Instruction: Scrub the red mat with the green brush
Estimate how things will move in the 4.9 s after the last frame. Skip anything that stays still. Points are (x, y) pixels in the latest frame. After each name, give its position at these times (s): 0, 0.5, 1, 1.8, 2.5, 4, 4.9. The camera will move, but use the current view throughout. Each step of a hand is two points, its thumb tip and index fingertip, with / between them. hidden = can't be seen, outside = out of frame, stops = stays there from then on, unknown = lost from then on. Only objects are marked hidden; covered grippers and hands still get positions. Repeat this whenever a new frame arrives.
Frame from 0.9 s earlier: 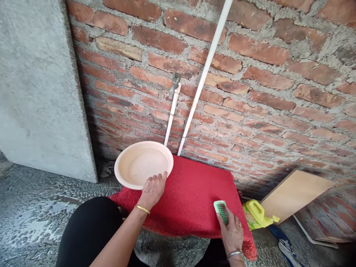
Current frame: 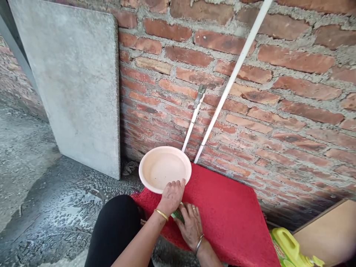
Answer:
green scrub brush: (178, 214) (246, 218) (245, 225) (227, 196) (206, 213) (237, 203) (244, 188)
right hand: (176, 215)/(177, 204) (244, 217)/(251, 215) (244, 228)/(249, 220) (225, 197)/(231, 193) (206, 219)/(207, 207) (236, 204)/(239, 199) (242, 187)/(249, 186)

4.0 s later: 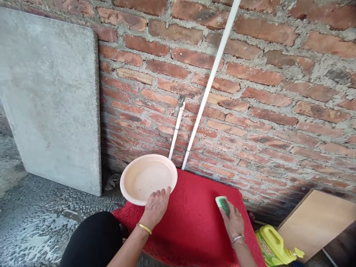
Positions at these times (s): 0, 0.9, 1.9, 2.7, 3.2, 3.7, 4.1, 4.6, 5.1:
green scrub brush: (223, 205) (230, 189) (175, 232) outside outside (266, 255) (264, 250) (165, 227) (216, 219)
right hand: (222, 206)/(225, 201) (228, 189)/(234, 187) (174, 241)/(176, 226) outside (270, 264)/(277, 264) (264, 253)/(271, 252) (259, 248)/(268, 246) (164, 233)/(166, 220) (215, 220)/(220, 214)

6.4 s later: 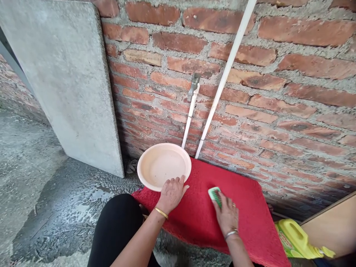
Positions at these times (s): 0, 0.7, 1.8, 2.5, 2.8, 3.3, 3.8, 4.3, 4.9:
green scrub brush: (216, 197) (190, 203) hidden (204, 208) (206, 207) (190, 195) (268, 220) (186, 195) (257, 206)
right hand: (215, 200)/(218, 193) (190, 207)/(193, 197) unknown

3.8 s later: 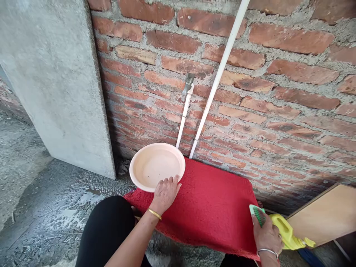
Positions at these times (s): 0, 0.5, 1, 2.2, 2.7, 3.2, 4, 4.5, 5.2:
green scrub brush: (258, 216) (180, 195) (247, 203) (273, 253) (247, 243) (222, 211) (247, 202) (194, 186) (259, 202)
right hand: (253, 211)/(262, 211) (179, 197)/(180, 188) (245, 202)/(252, 200) (272, 253)/(276, 247) (243, 242)/(252, 239) (219, 215)/(222, 206) (247, 204)/(253, 201) (195, 189)/(196, 182) (255, 198)/(262, 199)

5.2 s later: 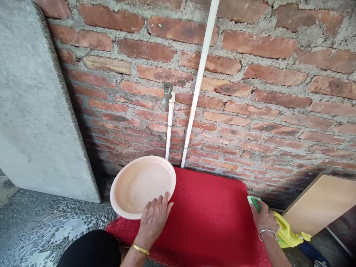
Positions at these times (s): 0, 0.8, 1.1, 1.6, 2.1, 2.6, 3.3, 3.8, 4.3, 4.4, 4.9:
green scrub brush: (255, 204) (195, 179) (178, 174) (238, 183) (186, 186) (228, 188) (176, 204) (231, 213) (247, 224) (221, 211) (190, 197)
left hand: (168, 202)/(167, 193) (162, 206)/(168, 194) (160, 208)/(167, 194) (159, 208)/(166, 194) (164, 202)/(167, 193) (163, 202)/(166, 193) (157, 209)/(160, 198) (159, 208)/(161, 198) (158, 207)/(160, 196) (157, 207)/(159, 194) (158, 208)/(160, 197)
right hand: (250, 201)/(257, 200) (192, 180)/(195, 175) (177, 177)/(179, 171) (237, 183)/(242, 181) (187, 189)/(188, 182) (228, 190)/(231, 186) (179, 209)/(179, 199) (230, 217)/(233, 208) (246, 225)/(248, 216) (222, 213)/(223, 204) (190, 203)/(191, 193)

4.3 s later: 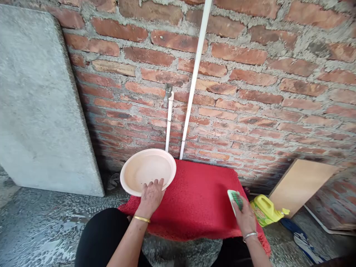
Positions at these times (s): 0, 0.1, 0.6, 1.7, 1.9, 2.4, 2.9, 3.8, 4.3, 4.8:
green scrub brush: (236, 200) (214, 192) (188, 183) (174, 202) (199, 200) (254, 218) (202, 214) (168, 199) (238, 196) (195, 181)
right hand: (234, 200)/(237, 195) (215, 192)/(217, 186) (189, 187)/(189, 180) (177, 209)/(175, 198) (200, 205)/(200, 197) (249, 215)/(255, 210) (203, 220)/(202, 209) (172, 202)/(168, 194) (237, 195)/(240, 192) (195, 181)/(197, 177)

